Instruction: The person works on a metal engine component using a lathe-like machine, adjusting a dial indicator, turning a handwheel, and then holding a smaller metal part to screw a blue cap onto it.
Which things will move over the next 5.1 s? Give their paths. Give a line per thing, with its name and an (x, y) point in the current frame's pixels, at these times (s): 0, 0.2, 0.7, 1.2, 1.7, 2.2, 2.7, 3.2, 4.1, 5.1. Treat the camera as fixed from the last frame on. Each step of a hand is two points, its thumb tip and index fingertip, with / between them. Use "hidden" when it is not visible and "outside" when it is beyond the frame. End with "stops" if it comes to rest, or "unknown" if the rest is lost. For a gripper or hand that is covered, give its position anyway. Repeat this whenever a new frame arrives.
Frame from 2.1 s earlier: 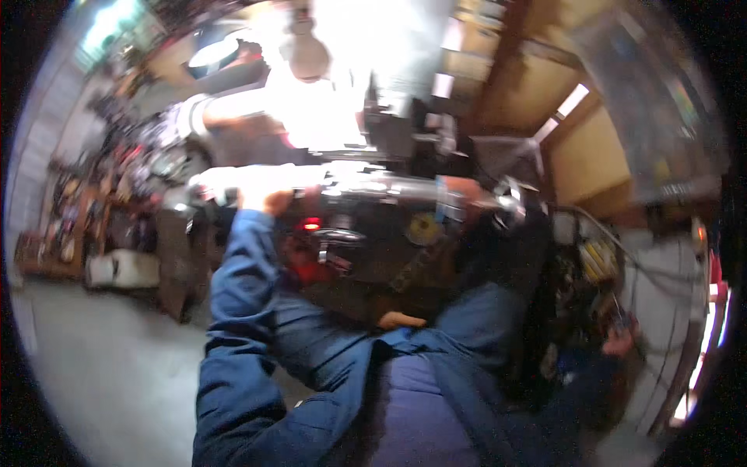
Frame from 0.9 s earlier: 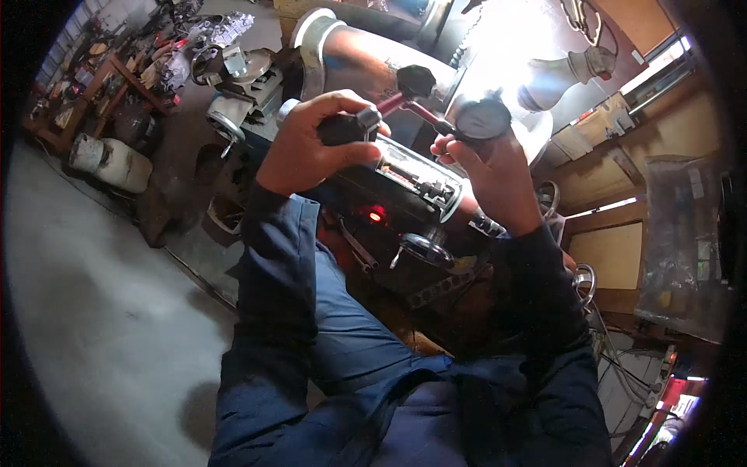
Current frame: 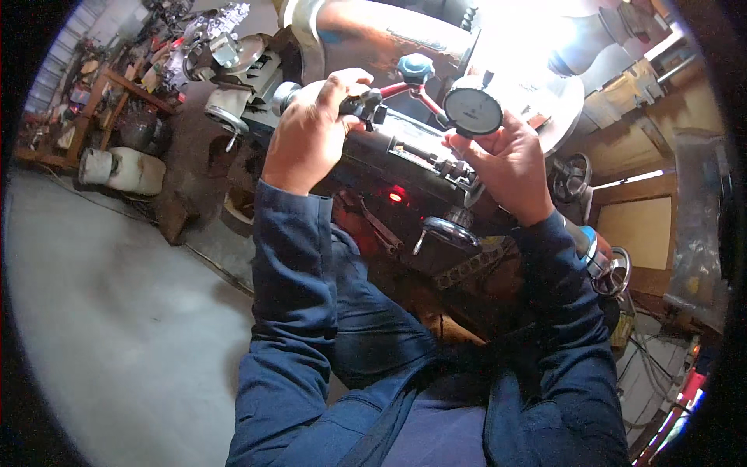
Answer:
dial indicator on red-armed magnetic stand: (441, 111) (434, 108) (430, 95) (414, 97) (415, 95) (411, 94) (416, 85) (415, 86) (407, 86) (400, 90)
left hand: (360, 119)/(370, 85) (374, 125)/(388, 106) (427, 78)/(416, 55) (402, 75)/(400, 71) (422, 66)/(416, 66) (395, 64)/(409, 56) (399, 64)/(398, 53) (413, 58)/(404, 47) (400, 67)/(401, 57) (350, 126)/(355, 96)
right hand: (459, 137)/(462, 108) (451, 141)/(454, 112) (451, 135)/(461, 113) (439, 128)/(450, 108) (438, 132)/(449, 102) (428, 129)/(440, 115) (434, 108)/(439, 100) (430, 110)/(428, 102) (428, 108)/(434, 101) (422, 134)/(430, 115)

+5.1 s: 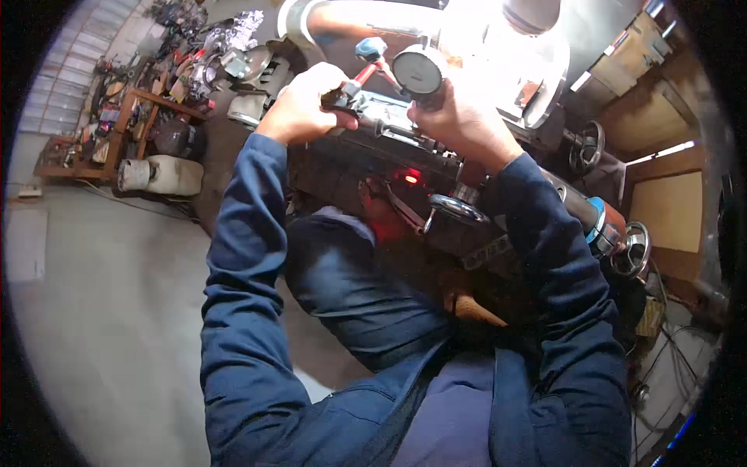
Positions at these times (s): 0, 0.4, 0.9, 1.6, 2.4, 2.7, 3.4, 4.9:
dial indicator on red-armed magnetic stand: (394, 77) (401, 80) (412, 80) (392, 79) stops
round steel tailstock knob: hidden hidden (284, 97) (291, 96) (299, 95) (297, 97) (292, 102) hidden
left hand: (348, 117)/(348, 90) (340, 117)/(356, 82) (361, 119)/(364, 83) (332, 92)/(337, 73) (305, 66)/(312, 81) (292, 64)/(310, 83) (269, 56)/(307, 82) (306, 96)/(310, 92)
right hand: (410, 116)/(420, 97) (417, 116)/(429, 100) (434, 123)/(447, 112) (668, 203)/(670, 185) (637, 259)/(635, 258) (658, 248)/(650, 248) (655, 262)/(646, 262) (249, 125)/(260, 112)

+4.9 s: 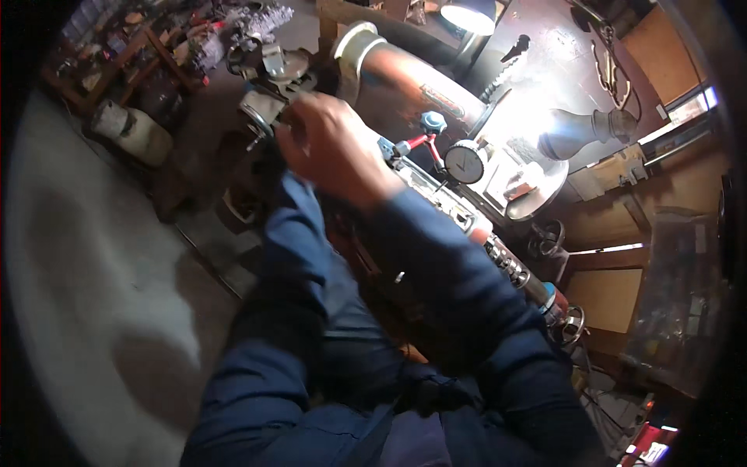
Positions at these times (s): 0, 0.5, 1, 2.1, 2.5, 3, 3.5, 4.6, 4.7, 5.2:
small steel camshaft: (439, 200) (439, 200) (439, 200) (438, 211) (436, 211) (427, 221) (446, 284) (465, 322) stops
left hand: (331, 122)/(335, 120) (284, 98)/(325, 96) (276, 107)/(311, 100) (305, 111)/(316, 111) (316, 121)/(326, 119) (285, 104)/(291, 100) (411, 266)/(438, 241) (467, 314)/(468, 310) (467, 314)/(468, 310) (473, 312)/(474, 297)
right hand: (288, 135)/(302, 126) (285, 102)/(301, 108) (283, 130)/(293, 105) (441, 229)/(454, 207) (441, 229)/(453, 208) (437, 235)/(442, 212) (447, 302)/(459, 271) (465, 336)/(449, 323) (468, 335)/(448, 325) (471, 334)/(445, 326)

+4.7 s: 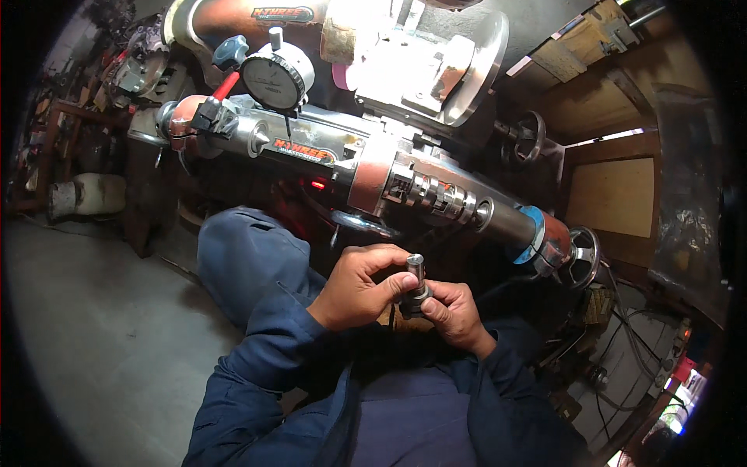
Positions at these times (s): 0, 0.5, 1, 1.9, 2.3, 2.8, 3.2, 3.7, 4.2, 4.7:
small steel camshaft: (416, 288) (417, 292) (380, 293) (445, 307) (432, 274) (444, 276) (399, 213) (363, 81) (428, 252) (433, 274)
small blue cap: hidden hidden hidden hidden hidden hidden hidden (649, 250) (460, 239) (458, 277)
left hand: (413, 279)/(416, 271) (419, 276)/(417, 254) (398, 291)/(380, 265) (494, 328)/(484, 314) (476, 268)/(478, 278) (495, 286)/(484, 283) (475, 228)/(484, 213) (391, 85)/(399, 79) (422, 258)/(446, 257) (428, 282)/(438, 265)
right hand: (424, 306)/(402, 292) (431, 301)/(400, 292) (409, 307)/(386, 307) (494, 349)/(464, 343) (559, 332)/(561, 328) (545, 323)/(544, 323) (582, 332)/(585, 325) (669, 256)/(649, 223) (457, 257)/(457, 231) (448, 294)/(458, 270)

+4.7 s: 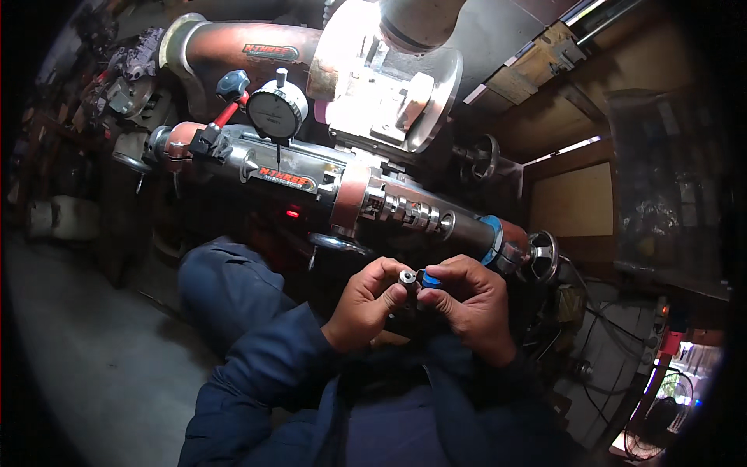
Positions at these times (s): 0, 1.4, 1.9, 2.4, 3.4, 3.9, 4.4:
small steel camshaft: (407, 284) (420, 285) (414, 284) (413, 285) (422, 285) (427, 287) (429, 299)
small blue cap: (430, 279) (440, 286) (441, 285) (441, 284) (438, 291) (445, 290) (445, 302)
left hand: (404, 287)/(411, 273) (419, 287)/(423, 279) (421, 293)/(414, 272) (421, 295)/(416, 275) (421, 291)/(417, 279) (428, 291)/(422, 284) (426, 296)/(427, 294)
right hand: (423, 294)/(429, 274) (432, 303)/(440, 280) (432, 298)/(442, 280) (435, 295)/(443, 279) (436, 295)/(442, 284) (442, 295)/(450, 285) (444, 308)/(446, 298)

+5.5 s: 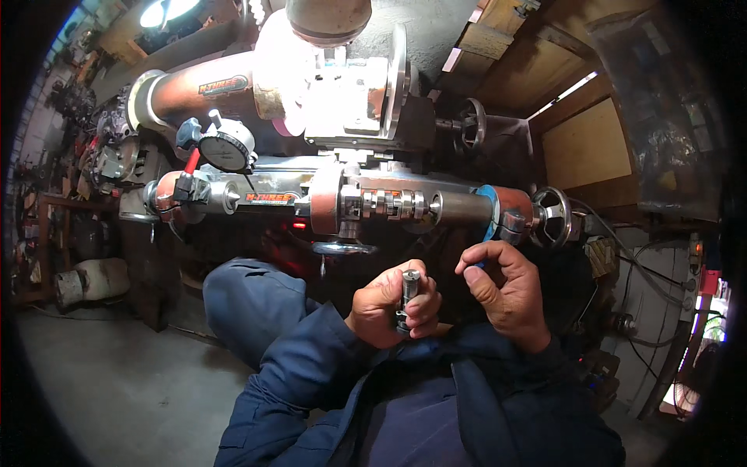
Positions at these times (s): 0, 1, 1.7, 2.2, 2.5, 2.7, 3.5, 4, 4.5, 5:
small steel camshaft: (407, 302) (423, 277) (429, 288) (430, 291) (426, 281) (431, 297) (411, 307) (372, 294) (355, 285) (363, 288)
small blue cap: (476, 267) (433, 273) (438, 283) (439, 287) (435, 277) (440, 294) hidden hidden hidden hidden
left hand: (392, 271)/(423, 282) (425, 284)/(417, 273) (426, 290)/(424, 283) (425, 293)/(425, 287) (423, 284)/(418, 275) (424, 293)/(426, 288) (398, 272)/(425, 290) (350, 270)/(384, 273) (330, 260)/(357, 264) (339, 267)/(368, 266)
right hand: (469, 272)/(464, 256) (438, 283)/(441, 269) (438, 302)/(444, 288) (440, 306)/(444, 291) (435, 289)/(441, 279) (447, 312)/(447, 299) (445, 298)/(432, 266) (450, 295)/(454, 290) (445, 310)/(448, 304) (450, 299)/(445, 295)

